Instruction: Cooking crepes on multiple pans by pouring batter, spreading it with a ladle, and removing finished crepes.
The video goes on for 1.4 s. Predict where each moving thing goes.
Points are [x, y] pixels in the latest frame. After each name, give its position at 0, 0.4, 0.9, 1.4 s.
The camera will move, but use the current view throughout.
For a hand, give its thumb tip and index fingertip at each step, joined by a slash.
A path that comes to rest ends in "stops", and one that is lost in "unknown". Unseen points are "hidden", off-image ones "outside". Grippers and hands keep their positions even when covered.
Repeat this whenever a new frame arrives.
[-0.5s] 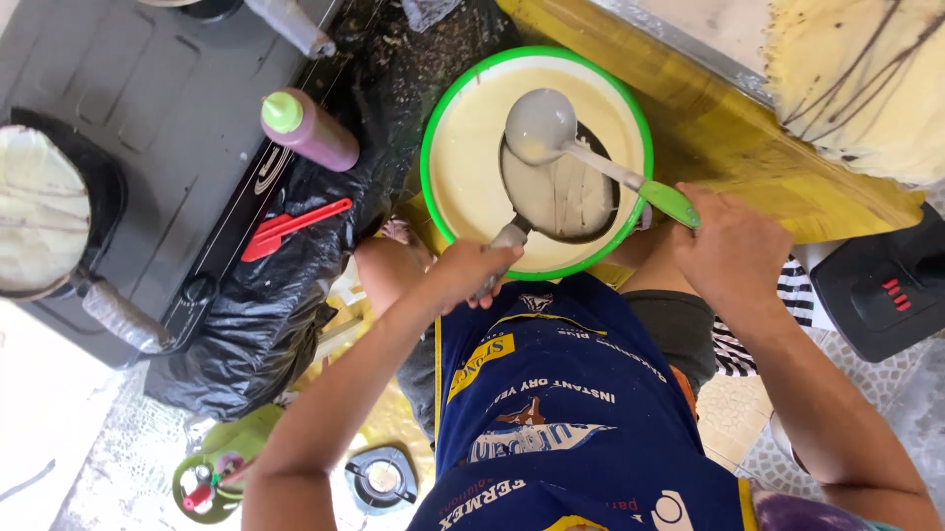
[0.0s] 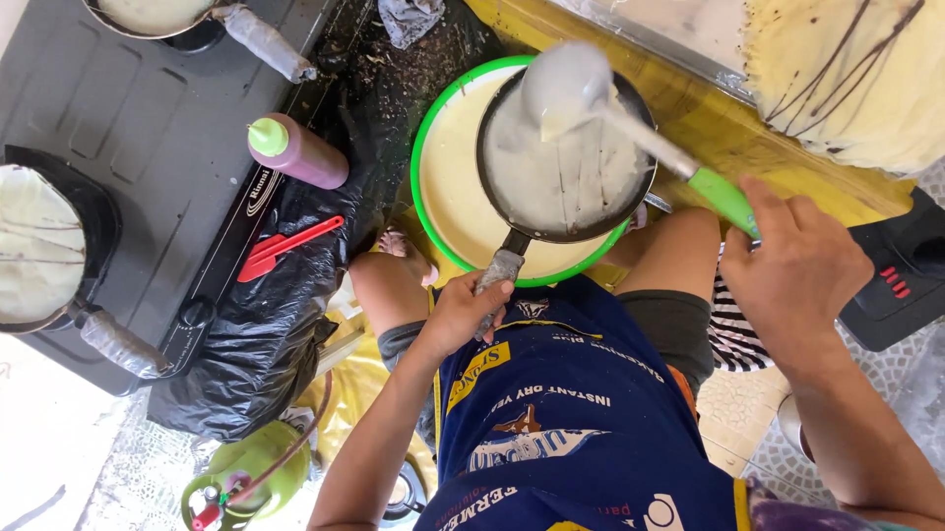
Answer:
small black frying pan with wrapped handle: [565, 152] [542, 135] [539, 125] [492, 138]
metal ladle with green handle: [642, 136] [677, 181] [637, 187] [640, 173]
left hand: [512, 283]/[500, 302] [494, 281]/[490, 297] [490, 276]/[491, 292] [443, 262]/[409, 270]
right hand: [758, 228]/[749, 173] [826, 274]/[804, 231] [798, 272]/[772, 231] [716, 238]/[717, 201]

